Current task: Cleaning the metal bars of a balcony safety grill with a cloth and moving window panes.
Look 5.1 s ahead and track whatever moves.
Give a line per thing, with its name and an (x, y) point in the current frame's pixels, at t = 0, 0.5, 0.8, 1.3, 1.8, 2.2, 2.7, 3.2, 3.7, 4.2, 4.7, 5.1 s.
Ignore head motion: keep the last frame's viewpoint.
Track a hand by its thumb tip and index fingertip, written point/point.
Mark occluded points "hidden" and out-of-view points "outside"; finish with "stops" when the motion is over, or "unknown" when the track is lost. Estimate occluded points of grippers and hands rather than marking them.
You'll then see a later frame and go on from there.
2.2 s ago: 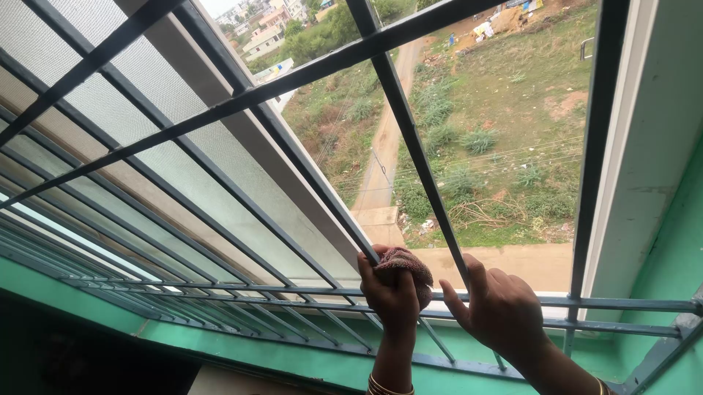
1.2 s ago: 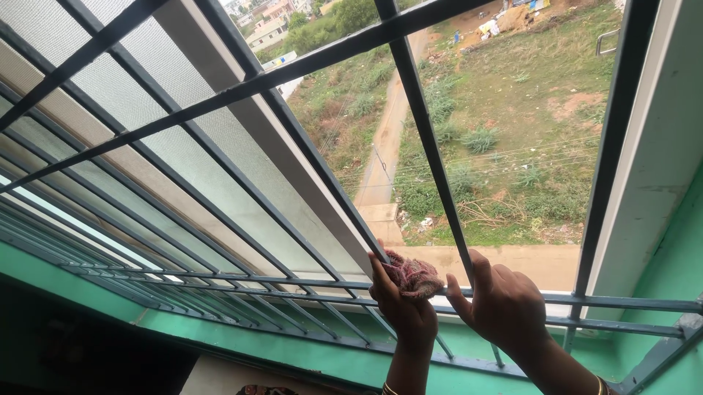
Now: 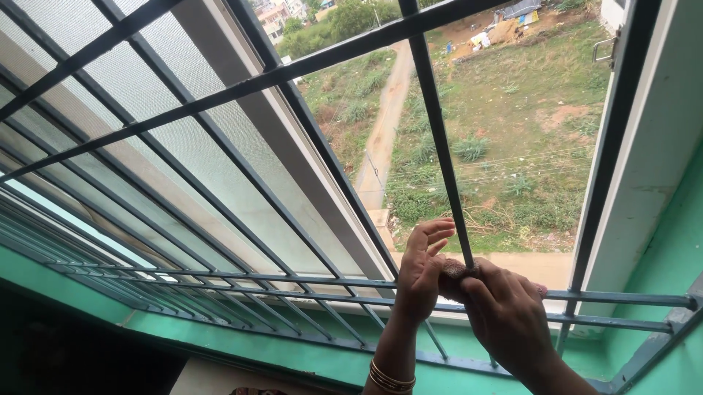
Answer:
pinkish-brown cleaning cloth: (457, 281) (614, 307) (537, 278) (528, 292) (589, 280) (636, 328) (616, 333) (580, 317) (488, 311) (490, 308) (488, 308) (481, 316)
left hand: (445, 252)/(448, 224) (462, 250)/(499, 245) (490, 258)/(482, 238) (481, 268)/(476, 248) (483, 268)/(477, 242) (468, 244)/(486, 216) (455, 232)/(494, 233) (455, 229)/(498, 233) (396, 214)/(417, 197) (454, 222)/(443, 202) (474, 248)/(455, 214) (475, 250)/(462, 218)
right hand: (461, 296)/(464, 279) (563, 300)/(588, 281) (524, 287)/(537, 271) (534, 316)/(534, 313) (582, 292)/(591, 281) (638, 330)/(645, 327) (631, 342)/(615, 334) (558, 335)/(558, 322) (466, 326)/(477, 307) (477, 315)/(487, 295) (471, 317)/(491, 291) (473, 319)/(483, 293)

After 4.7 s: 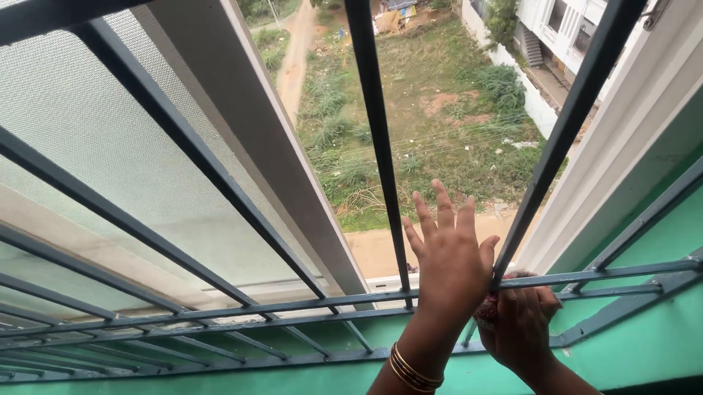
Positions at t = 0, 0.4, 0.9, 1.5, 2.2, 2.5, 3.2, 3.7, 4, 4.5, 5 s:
pinkish-brown cleaning cloth: (497, 298) (494, 309) (510, 295) (554, 223) (516, 298) (571, 299) (498, 279) (502, 284) (502, 284) stops
left hand: (493, 237)/(466, 198) (494, 239)/(470, 203) (502, 244)/(491, 219) (480, 224)/(485, 217) (481, 215)/(485, 212) (485, 216)/(490, 217) (495, 221)/(512, 229) (509, 244)/(517, 229) (494, 252)/(518, 229) (486, 245)/(503, 227) (484, 242)/(500, 226)
right hand: (477, 311)/(500, 280) (482, 312)/(496, 284) (487, 315)/(503, 295) (511, 281)/(527, 253) (529, 337)/(520, 306) (528, 327)/(524, 288) (494, 293)/(496, 279) (487, 295)/(498, 282) (492, 291)/(494, 287) (494, 291)/(490, 283) (497, 296)/(494, 287)

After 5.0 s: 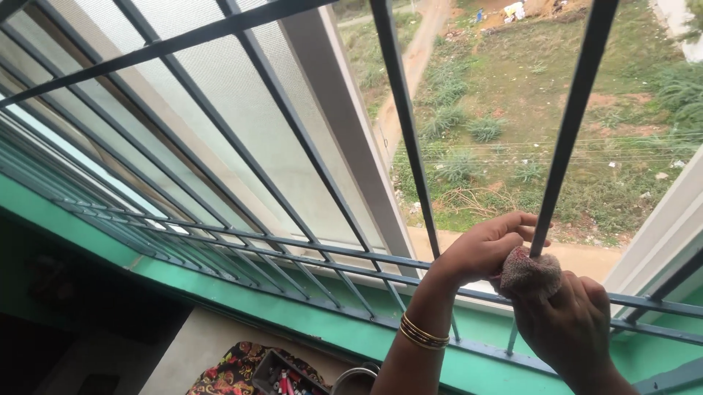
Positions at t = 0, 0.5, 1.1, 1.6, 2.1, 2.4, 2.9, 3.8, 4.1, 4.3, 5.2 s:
pinkish-brown cleaning cloth: (529, 275) (524, 279) (515, 282) (513, 283) (521, 283) (532, 284) (528, 285) (543, 287) (566, 294) (534, 265) (500, 319)
left hand: (521, 238)/(546, 227) (522, 239)/(541, 221) (531, 230)/(536, 218) (522, 224)/(523, 214) (522, 213)/(519, 196) (524, 212)/(513, 196) (546, 231)/(516, 210) (532, 242)/(534, 225) (527, 228)/(534, 224) (525, 224)/(538, 223) (551, 232)/(542, 223)
right hand: (517, 288)/(513, 277) (518, 294)/(514, 281) (517, 295)/(519, 284) (521, 298)/(520, 285) (534, 300)/(525, 279) (539, 304)/(534, 285) (520, 303)/(525, 278) (491, 283)/(515, 277) (533, 290)/(537, 281) (504, 273)/(522, 251) (519, 331)/(515, 315)

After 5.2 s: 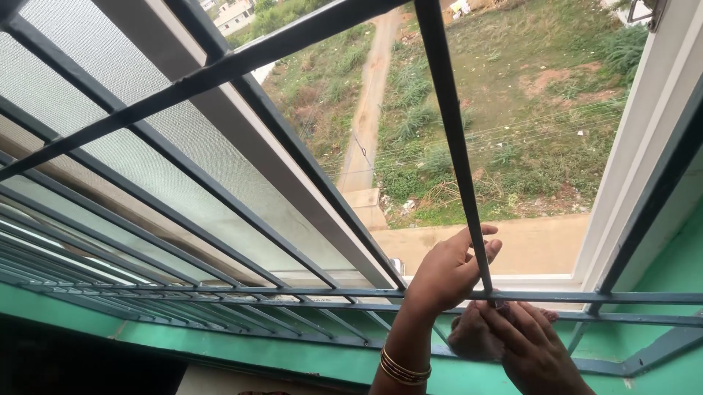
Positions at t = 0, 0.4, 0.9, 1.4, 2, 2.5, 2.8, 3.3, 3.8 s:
pinkish-brown cleaning cloth: (478, 331) (561, 345) (505, 332) (502, 331) (552, 331) (498, 329) (497, 323) (494, 314) (512, 329)
left hand: (499, 243)/(493, 232) (492, 239)/(496, 234) (492, 237)/(500, 234) (488, 242)/(500, 237) (486, 244)/(495, 234) (488, 242)/(501, 235) (487, 236)/(501, 230) (492, 241)/(502, 235) (473, 235)/(482, 247)
right hand: (498, 341)/(490, 325) (557, 351)/(557, 336) (510, 334)/(514, 315) (498, 344)/(504, 321) (505, 342)/(510, 318) (477, 338)/(493, 318) unknown

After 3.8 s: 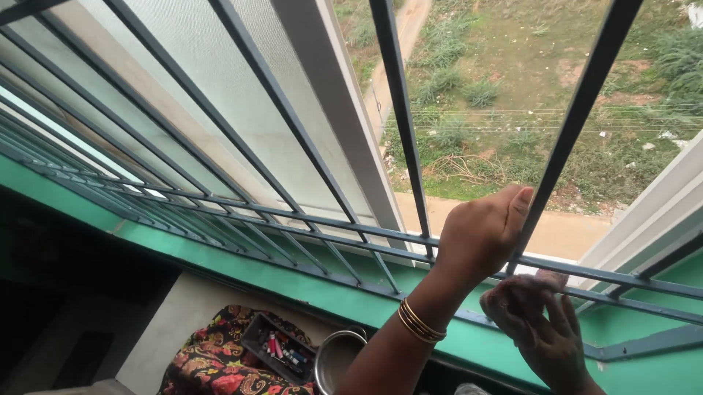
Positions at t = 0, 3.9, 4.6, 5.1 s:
pinkish-brown cleaning cloth: (518, 296) (558, 340) (573, 315) (544, 286)
left hand: (525, 192)/(525, 208) (515, 192)/(516, 196) (512, 198)/(516, 186) (464, 335)/(474, 311)
right hand: (514, 316)/(507, 301) (577, 355)/(585, 349) (570, 311)/(574, 301) (539, 289)/(531, 269)

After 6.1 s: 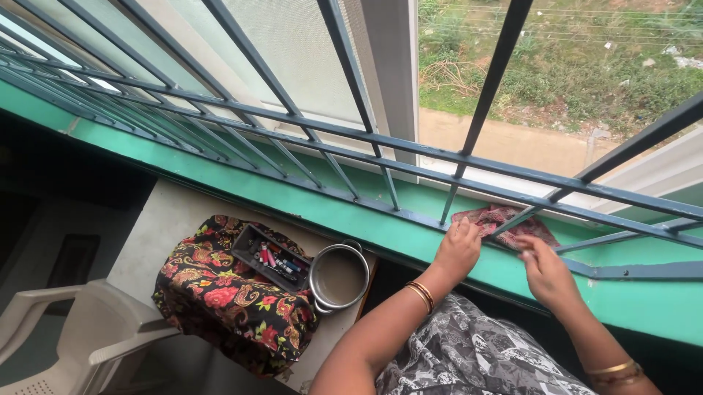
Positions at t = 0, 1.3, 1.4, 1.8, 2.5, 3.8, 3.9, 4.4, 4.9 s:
pinkish-brown cleaning cloth: (505, 226) (435, 176) (437, 172) (433, 164) (513, 176) (468, 169) (451, 166) (535, 196) (480, 217)
left hand: (473, 246)/(474, 239) (403, 305)/(402, 293) (403, 300)/(403, 288) (374, 192)/(352, 174) (368, 38)/(363, 62) (375, 44)/(367, 61) (376, 45)/(366, 62) (388, 49)/(368, 77) (381, 57)/(364, 67)
right hand: (525, 251)/(520, 240) (424, 163)/(422, 158) (423, 162)/(421, 160) (438, 170)/(430, 167) (498, 177)/(497, 176) (472, 188)/(467, 181) (457, 191)/(448, 180) (513, 215)/(517, 209) (480, 211)/(476, 207)

